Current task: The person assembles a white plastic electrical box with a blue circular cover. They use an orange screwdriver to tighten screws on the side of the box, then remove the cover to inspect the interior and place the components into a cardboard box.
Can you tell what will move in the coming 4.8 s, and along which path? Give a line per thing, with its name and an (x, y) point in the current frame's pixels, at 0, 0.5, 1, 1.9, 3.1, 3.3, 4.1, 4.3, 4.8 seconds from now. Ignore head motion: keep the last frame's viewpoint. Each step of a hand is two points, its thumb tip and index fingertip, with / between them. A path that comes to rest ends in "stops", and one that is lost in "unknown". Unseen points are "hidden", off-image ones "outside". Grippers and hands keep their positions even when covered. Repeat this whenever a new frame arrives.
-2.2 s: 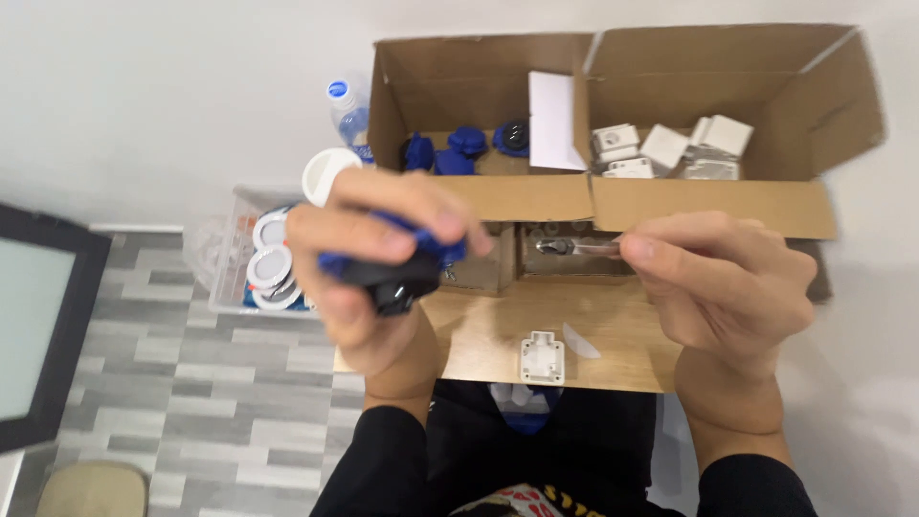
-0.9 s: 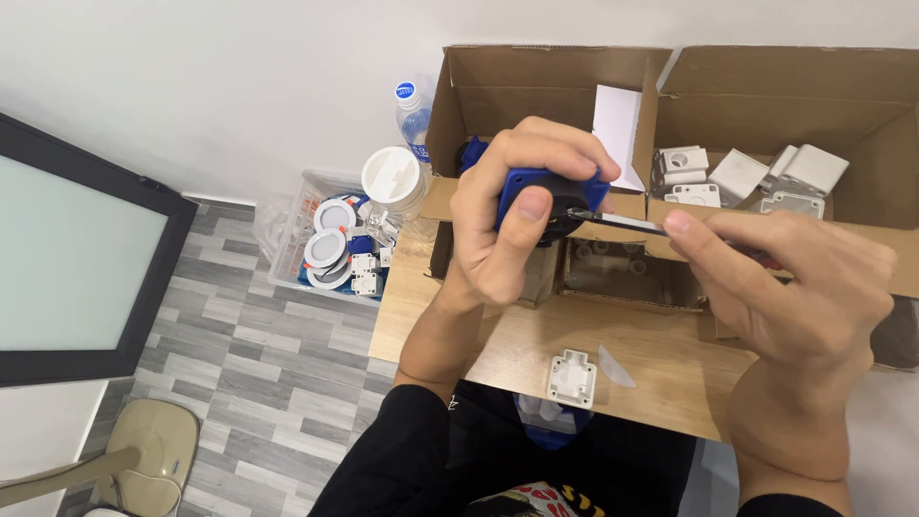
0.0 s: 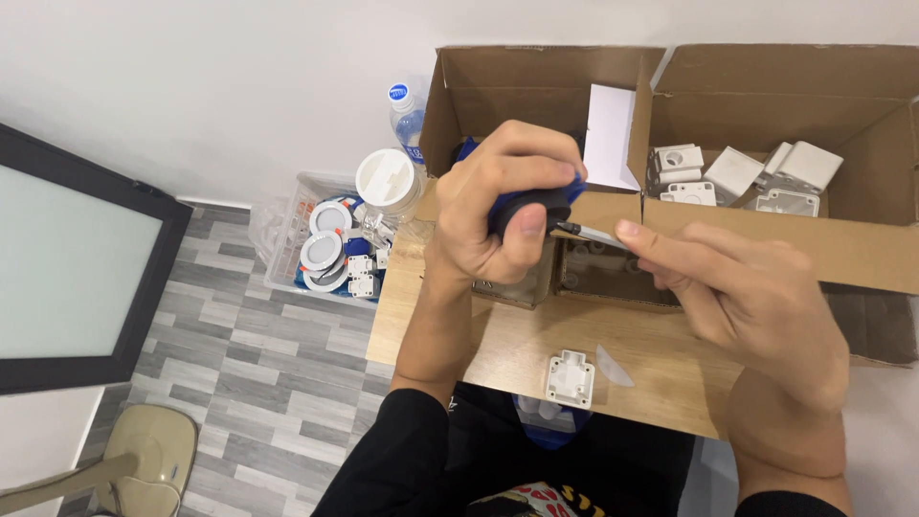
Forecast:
blue and black socket with round cover: (538, 205) (523, 196) (528, 206) (534, 208) (544, 181) (535, 185) (517, 190) (514, 189) (516, 170)
orange-handled screwdriver: (638, 248) (666, 242) (626, 249) (669, 253) (702, 223) (658, 227) (590, 243) (589, 243) (622, 224)
left hand: (536, 205)/(567, 173) (509, 163)/(550, 173) (510, 188)/(547, 184) (492, 178)/(553, 178) (514, 126)/(568, 156) (495, 145)/(545, 154) (479, 164)/(535, 157) (465, 166)/(546, 158) (473, 132)/(530, 139)
right hand: (672, 251)/(631, 232) (693, 209)/(618, 226) (630, 255)/(589, 223) (713, 223)/(608, 239) (676, 205)/(607, 198) (652, 200)/(587, 206) (588, 249)/(559, 216) (590, 243)/(551, 219) (612, 211)/(570, 199)

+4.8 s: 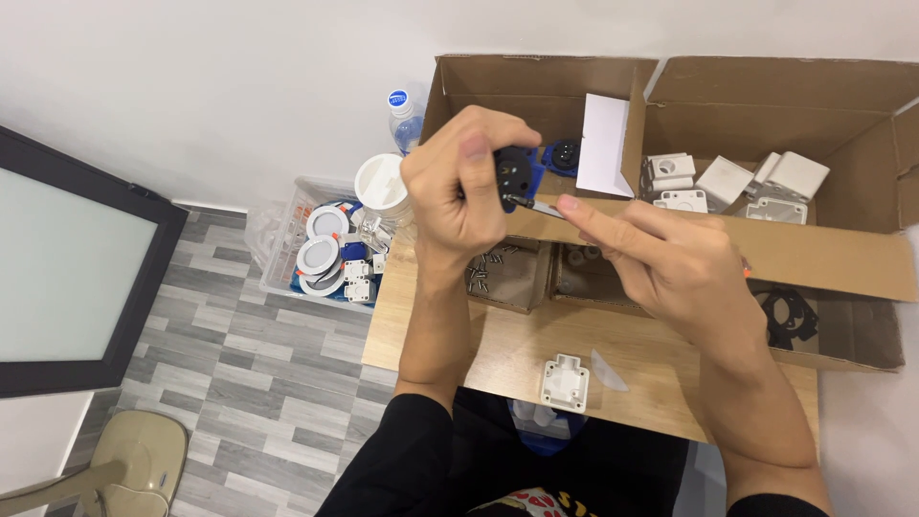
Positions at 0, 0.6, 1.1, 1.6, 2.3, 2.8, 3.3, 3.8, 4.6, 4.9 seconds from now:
blue and black socket with round cover: (515, 175) (533, 149) (533, 122) (608, 132) (655, 167) (649, 195) (646, 207) (660, 211) (653, 210) (649, 219)
orange-handled screwdriver: (617, 230) (615, 208) (691, 163) (724, 224) (717, 236) (831, 201) (821, 194) (758, 232) (757, 248) (758, 259)
left hand: (474, 138)/(529, 146) (511, 112)/(543, 128) (517, 118)/(547, 83) (603, 146)/(644, 114) (640, 163)/(676, 127) (630, 153)/(670, 180) (627, 159)/(683, 195) (637, 200)/(677, 183) (679, 254)/(671, 176) (682, 269)/(668, 202)
right hand: (607, 216)/(567, 205) (603, 203)/(573, 179) (672, 163)/(673, 122) (628, 206)/(699, 141) (646, 176)/(690, 156) (748, 234)/(713, 172) (760, 262)/(712, 182) (624, 251)/(708, 185) (659, 241)/(731, 175) (671, 245)/(734, 186)

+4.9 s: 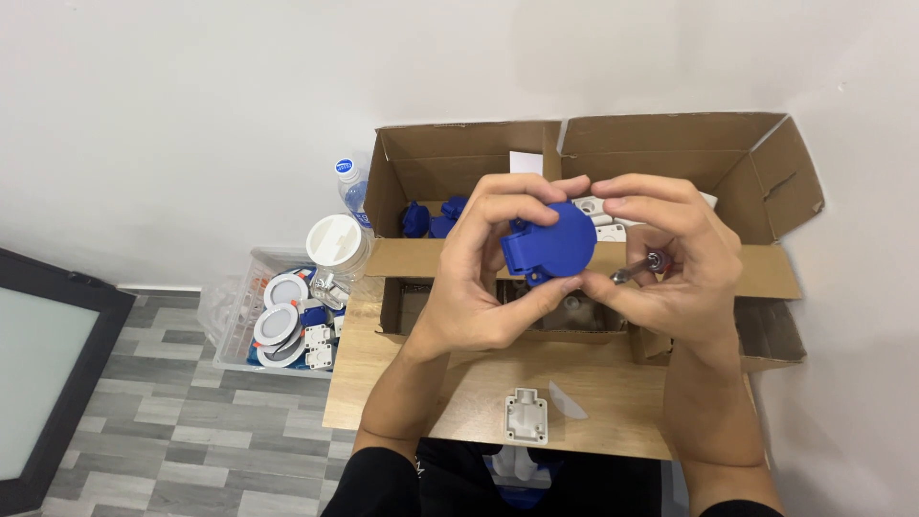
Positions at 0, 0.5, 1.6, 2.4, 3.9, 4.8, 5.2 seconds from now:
blue and black socket with round cover: (551, 241) (559, 246) (576, 293) (564, 280) (406, 216) (424, 210) (438, 194)
orange-handled screwdriver: (646, 266) (666, 287) (644, 334) (649, 350) (549, 394) (632, 380) (717, 426)
white plastic electrical box: (526, 416) (526, 416) (526, 416) (526, 416) (526, 443) (576, 368) (635, 352)
left hand: (579, 277)/(554, 222) (571, 288)/(554, 223) (568, 341)/(571, 263) (569, 336)/(540, 218) (447, 228)/(382, 196) (409, 175)/(433, 174) (470, 176)/(466, 168)
right hand: (579, 264)/(615, 209) (585, 287)/(636, 232) (565, 313)/(600, 263) (567, 328)/(619, 288) (533, 463)/(509, 399) (577, 414)/(568, 343) (639, 386)/(660, 335)

